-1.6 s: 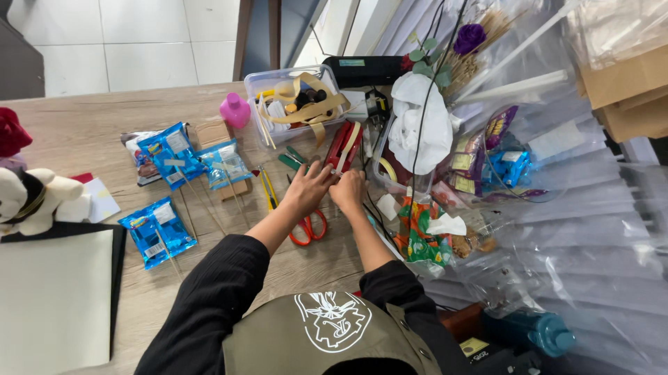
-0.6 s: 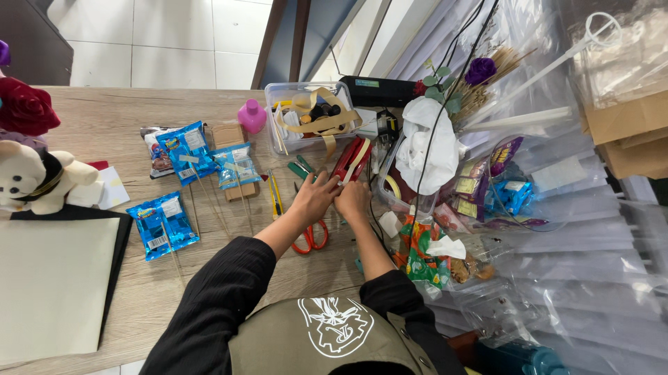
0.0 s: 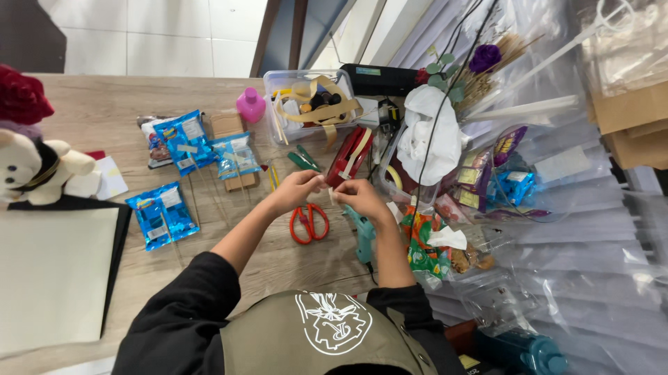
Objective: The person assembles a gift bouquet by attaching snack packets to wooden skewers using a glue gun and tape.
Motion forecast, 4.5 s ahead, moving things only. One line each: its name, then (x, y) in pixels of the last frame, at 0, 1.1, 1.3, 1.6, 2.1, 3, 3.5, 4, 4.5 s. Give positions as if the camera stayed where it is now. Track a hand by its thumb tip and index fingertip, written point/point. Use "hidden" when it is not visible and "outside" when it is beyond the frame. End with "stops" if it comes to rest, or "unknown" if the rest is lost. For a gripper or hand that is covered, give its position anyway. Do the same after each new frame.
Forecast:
blue snack packet on a skewer: (163, 216) (163, 216) (163, 216) (163, 217) (162, 213) (148, 215) (138, 217) (139, 213) (144, 210)
small strip of tape: (328, 187) (156, 259) (150, 254) (159, 254) (160, 250) (160, 246) (154, 227) (154, 223) (155, 219)
left hand: (324, 177)/(327, 181) (149, 257)/(150, 256) (130, 257)/(117, 236) (142, 239)/(137, 211) (151, 231)/(147, 206) (150, 230)/(147, 204) (134, 225)/(143, 217) (143, 223)/(131, 214) (144, 218)/(138, 208)
right hand: (332, 199)/(331, 196) (158, 264)/(165, 251) (162, 254)/(166, 248) (155, 257)/(173, 220) (161, 253)/(162, 222) (161, 252)/(153, 217) (179, 226)/(163, 225) (162, 226)/(163, 215) (165, 218)/(165, 215)

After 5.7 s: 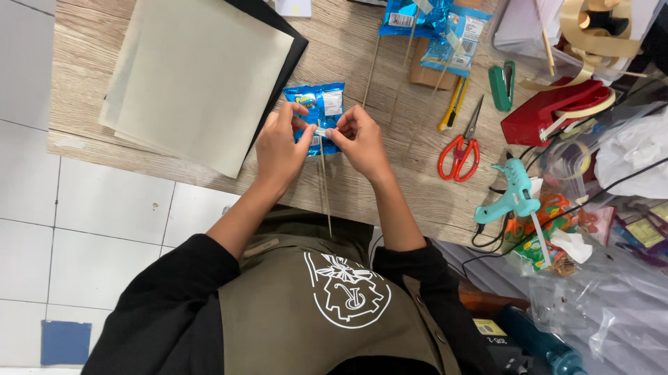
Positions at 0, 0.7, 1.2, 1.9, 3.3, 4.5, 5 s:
blue snack packet on a skewer: (315, 117) (316, 115) (318, 117) (320, 117) (322, 118) (324, 121) (335, 122)
small strip of tape: (320, 131) (321, 129) (321, 129) (322, 129) (320, 131) (324, 130) (336, 133)
left hand: (314, 128)/(305, 117) (313, 125)/(304, 114) (314, 124)/(304, 115) (318, 125)/(309, 124) (316, 128)/(300, 103) (315, 115)/(291, 93) (337, 132)/(303, 73)
right hand: (328, 131)/(339, 125) (329, 129)/(338, 123) (328, 129)/(339, 124) (327, 130)/(337, 128) (325, 129)/(338, 126) (335, 127)/(349, 118) (342, 123)/(343, 111)

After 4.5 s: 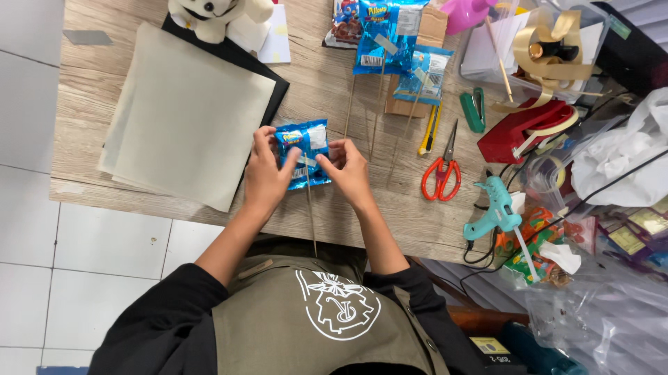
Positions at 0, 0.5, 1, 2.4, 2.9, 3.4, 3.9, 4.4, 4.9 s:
blue snack packet on a skewer: (304, 153) (310, 153) (336, 127) (314, 20) (294, 37) stops
blue snack packet on a skewer: (388, 35) (388, 35) (388, 35) (389, 34) (365, 21) (338, 36) stops
white and brown snack packet on a skewer: (344, 24) (344, 24) (344, 24) (344, 24) (344, 24) (344, 24) (385, 15) outside (372, 97)
small strip of tape: (307, 160) (316, 163) (336, 138) (309, 30) (303, 30) hidden hidden hidden hidden
left hand: (296, 148)/(272, 129) (316, 162)/(282, 112) (341, 124)/(335, 107) (320, 91)/(309, 43) (317, 145)/(319, 120) (313, 149)/(319, 126) (314, 149)/(321, 121) (322, 155)/(327, 121) (342, 90)/(293, 40)
right hand: (317, 157)/(330, 148) (321, 154)/(322, 143) (355, 139)/(355, 135) (375, 107)/(377, 105) (347, 100)/(346, 97) (348, 108)/(353, 106) (354, 106)/(359, 99) (379, 102)/(381, 94) (348, 188)/(348, 173)

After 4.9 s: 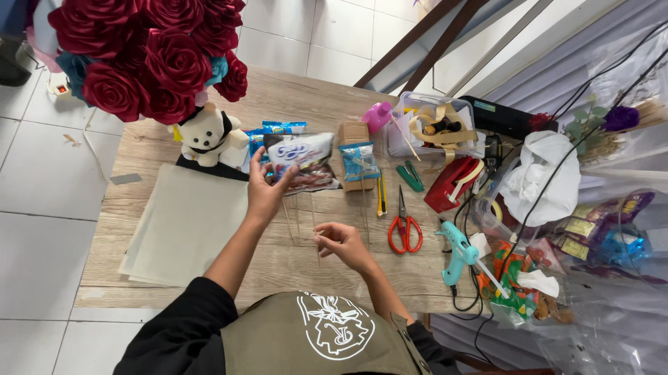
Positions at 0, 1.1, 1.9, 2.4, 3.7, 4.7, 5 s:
small light blue snack packet on a skewer: (359, 161) (359, 161) (356, 159) (305, 132) (283, 124) stops
white and brown snack packet on a skewer: (302, 161) (310, 219) (316, 218) (325, 221) (327, 222) (349, 190) (349, 190)
left hand: (293, 169)/(259, 149) (331, 245)/(326, 215) (335, 242)/(331, 212) (315, 209)/(311, 186) (309, 224)/(297, 203) (324, 206)/(301, 188) (331, 213)/(310, 193)
right hand: (316, 240)/(314, 230) (326, 214)/(331, 206) (359, 207)/(361, 207) (310, 183)/(314, 179) (333, 214)/(339, 202) (351, 195)/(349, 183) (360, 189)/(350, 181)

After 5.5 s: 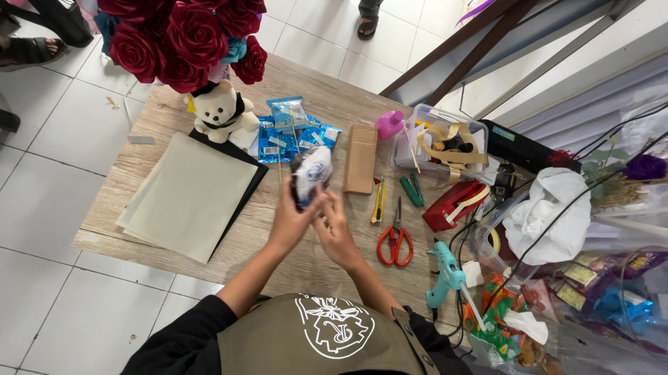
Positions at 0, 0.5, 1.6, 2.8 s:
white and brown snack packet on a skewer: (311, 177) (280, 179) (293, 162) (287, 156)
cardboard-wrapped foam block: (361, 159) (361, 159) (361, 159) (323, 198)
left hand: (334, 197)/(301, 173) (272, 180)/(266, 175) (290, 181)/(277, 155) (329, 233)/(333, 180)
right hand: (312, 214)/(316, 185) (303, 221)/(294, 225) (305, 170)/(313, 163) (318, 228)/(341, 196)

